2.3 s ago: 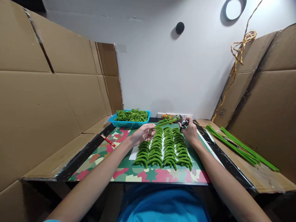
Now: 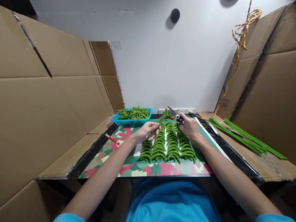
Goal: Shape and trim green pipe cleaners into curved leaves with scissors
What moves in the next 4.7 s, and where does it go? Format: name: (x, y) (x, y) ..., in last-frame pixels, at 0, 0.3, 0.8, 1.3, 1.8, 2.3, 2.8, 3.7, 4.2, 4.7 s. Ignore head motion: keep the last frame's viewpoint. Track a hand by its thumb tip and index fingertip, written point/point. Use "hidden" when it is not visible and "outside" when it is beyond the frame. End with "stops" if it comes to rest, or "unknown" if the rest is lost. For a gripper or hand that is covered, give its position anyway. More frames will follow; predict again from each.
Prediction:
left hand: (160, 124)/(160, 130) (159, 124)/(159, 130) (158, 123)/(157, 129) (158, 123)/(157, 129) (159, 124)/(157, 131) (160, 124)/(157, 131) (160, 124)/(156, 131) (160, 123)/(155, 131) stops
right hand: (180, 122)/(178, 116) (183, 124)/(178, 116) (183, 124)/(177, 116) (182, 123)/(178, 118) (177, 123)/(177, 119) (179, 122)/(177, 115) (176, 123)/(178, 117) (174, 122)/(178, 118) (177, 123)/(178, 117) (177, 122)/(178, 116)

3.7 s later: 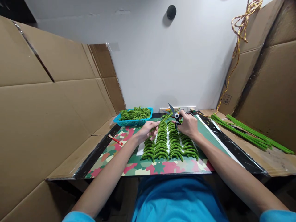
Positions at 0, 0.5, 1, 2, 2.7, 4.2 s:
black and white scissors: (177, 116) (176, 116) (177, 116) (176, 116) (170, 123) (168, 122)
small bunch of green pipe cleaners: (161, 121) (160, 122) (160, 122) (160, 122) (156, 133) (155, 129)
left hand: (161, 122)/(157, 130) (160, 120)/(155, 129) (161, 121)/(155, 129) (161, 121)/(155, 129) (163, 125)/(165, 127) (163, 123)/(161, 123)
right hand: (175, 120)/(179, 116) (178, 121)/(179, 115) (178, 120)/(179, 114) (182, 123)/(179, 115) (176, 124)/(173, 119) (175, 126)/(170, 118)

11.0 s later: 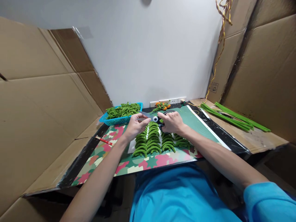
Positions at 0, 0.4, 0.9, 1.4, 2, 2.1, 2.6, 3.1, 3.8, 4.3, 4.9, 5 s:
black and white scissors: (155, 119) (156, 119) (157, 114) (159, 113) (162, 111) (162, 111) (160, 112) (155, 119) stops
small bunch of green pipe cleaners: (145, 126) (145, 125) (145, 125) (144, 124) (140, 120) (139, 120) (137, 112) (140, 111) (143, 113) (147, 117) stops
left hand: (153, 120)/(149, 120) (153, 119)/(149, 119) (152, 117)/(149, 117) (151, 117)/(151, 118) (144, 112)/(143, 113) (143, 111)/(142, 113) (141, 111)/(139, 111) (140, 112)/(139, 112) (145, 115)/(144, 114) (148, 118)/(148, 116) stops
right hand: (164, 125)/(159, 116) (164, 124)/(159, 116) (165, 118)/(161, 110) (167, 118)/(163, 109) (163, 116)/(161, 108) (162, 116)/(161, 107) (160, 116)/(153, 117) (160, 115)/(153, 130) (160, 114)/(153, 129) (158, 116)/(151, 129) (157, 132)/(156, 128) (158, 133)/(157, 128)

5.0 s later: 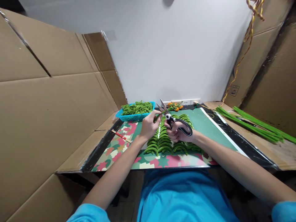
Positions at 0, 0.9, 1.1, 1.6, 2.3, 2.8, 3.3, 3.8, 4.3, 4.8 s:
left hand: (162, 116)/(161, 115) (159, 113)/(158, 112) (158, 112)/(158, 112) (158, 112)/(157, 114) (161, 117)/(161, 119) (159, 118)/(161, 119) (157, 115)/(158, 116) (154, 115)/(156, 115) stops
right hand: (172, 131)/(170, 127) (174, 116)/(163, 127) (174, 115)/(162, 126) (173, 120)/(162, 127) (171, 121)/(162, 128) (169, 119)/(169, 127) (175, 115)/(172, 124) (170, 124)/(171, 123) (164, 127)/(171, 124) (170, 125)/(175, 123)

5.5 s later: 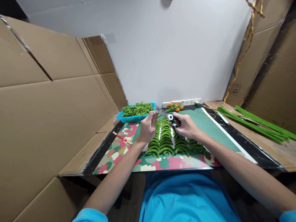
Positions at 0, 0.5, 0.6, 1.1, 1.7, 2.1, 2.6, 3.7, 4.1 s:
black and white scissors: (170, 117) (171, 116) (171, 117) (171, 116) (201, 99) (205, 106) (203, 106) (200, 101) (187, 105)
right hand: (172, 125)/(175, 124) (170, 126)/(175, 123) (170, 126)/(175, 123) (169, 125)/(175, 123) (197, 106)/(199, 103) (202, 109)/(207, 104) (204, 111)/(205, 105) (202, 107)/(202, 100) (189, 112)/(189, 103)

